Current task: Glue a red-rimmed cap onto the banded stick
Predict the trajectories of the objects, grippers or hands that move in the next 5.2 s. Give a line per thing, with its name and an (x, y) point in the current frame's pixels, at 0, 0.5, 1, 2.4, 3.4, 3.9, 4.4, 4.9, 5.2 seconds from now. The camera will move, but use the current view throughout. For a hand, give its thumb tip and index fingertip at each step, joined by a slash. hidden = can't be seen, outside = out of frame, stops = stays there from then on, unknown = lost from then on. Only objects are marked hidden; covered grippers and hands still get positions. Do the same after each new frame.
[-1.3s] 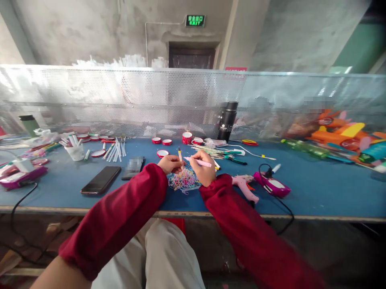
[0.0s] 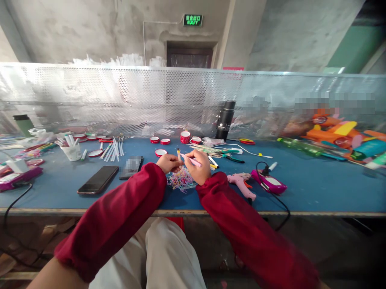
white stick with yellow and black bands: (179, 157) (180, 157) (179, 156) (178, 155) (170, 150) (171, 151) (168, 151) (174, 147) (172, 147)
pink marker: (192, 161) (192, 160) (192, 160) (204, 165) (212, 147) (214, 160) (200, 141) (183, 140) (182, 138)
left hand: (186, 162)/(181, 165) (186, 163)/(181, 165) (187, 162)/(181, 164) (184, 158)/(181, 162) (174, 155)/(175, 155) (174, 158)/(174, 156) (173, 158)/(172, 154) (184, 146)/(183, 151) (181, 147)/(180, 151)
right hand: (186, 157)/(186, 159) (186, 157)/(186, 160) (186, 157)/(187, 159) (187, 185)/(186, 172) (218, 168)/(216, 169) (224, 181)/(219, 180) (199, 152)/(197, 151) (181, 152)/(181, 161) (181, 152)/(180, 163)

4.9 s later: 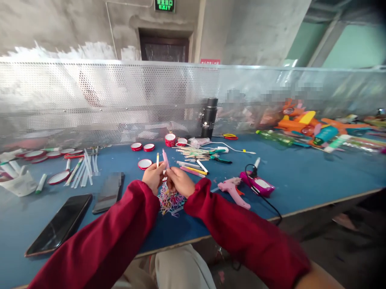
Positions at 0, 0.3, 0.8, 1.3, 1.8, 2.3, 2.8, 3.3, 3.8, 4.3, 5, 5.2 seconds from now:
white stick with yellow and black bands: (158, 161) (155, 162) (158, 163) (145, 157) (145, 157) (146, 158) (148, 158) (149, 157) (157, 161) (160, 161) stops
pink marker: (166, 162) (164, 160) (167, 162) (185, 169) (187, 173) stops
long translucent glue stick: (214, 190) (214, 190) (214, 190) (214, 190) (214, 190) (189, 211) (198, 209) (200, 205) stops
left hand: (169, 160)/(168, 164) (166, 161)/(165, 164) (170, 163)/(169, 167) (153, 159)/(153, 160) (151, 160)/(151, 158) (153, 161)/(153, 160) (154, 162)/(154, 159) (156, 161)/(156, 160) (163, 163)/(163, 164) (165, 166)/(165, 166) stops
right hand: (166, 167)/(168, 177) (166, 167)/(167, 180) (169, 168)/(175, 168) (192, 174)/(194, 174) (190, 174)/(191, 175) (203, 202)/(203, 202) (211, 195)/(209, 197) (172, 212)/(177, 214) (185, 176)/(184, 178) (200, 169)/(199, 170) (208, 164)/(208, 166) (204, 168)/(202, 168)

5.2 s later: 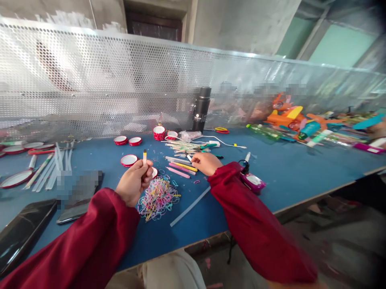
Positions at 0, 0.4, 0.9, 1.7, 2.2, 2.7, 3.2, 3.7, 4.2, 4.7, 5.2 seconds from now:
white stick with yellow and black bands: (145, 159) (145, 159) (145, 159) (137, 160) (142, 161) (146, 162) (140, 160) (142, 161) (152, 167) (156, 168) (157, 169)
gray marker: (177, 160) (177, 160) (177, 160) (178, 159) (180, 158) (185, 162) (187, 162) (191, 156) (188, 158) (180, 175) (178, 178)
left hand: (150, 164)/(151, 165) (150, 167)/(151, 165) (150, 167)/(151, 166) (154, 161)/(150, 159) (157, 160)/(155, 165) (160, 158)/(160, 165) (156, 160)/(158, 165) (153, 164)/(152, 163) (156, 162)/(163, 162) (164, 170)/(168, 172) (169, 171)/(170, 175)
right hand: (194, 163)/(192, 163) (193, 165)/(191, 167) (192, 165)/(190, 167) (184, 158)/(183, 157) (179, 159)/(178, 154) (178, 158)/(168, 160) (172, 164)/(171, 156) (180, 157)/(179, 153) (178, 158)/(175, 152) (169, 172)/(169, 170) (166, 174)/(166, 174)

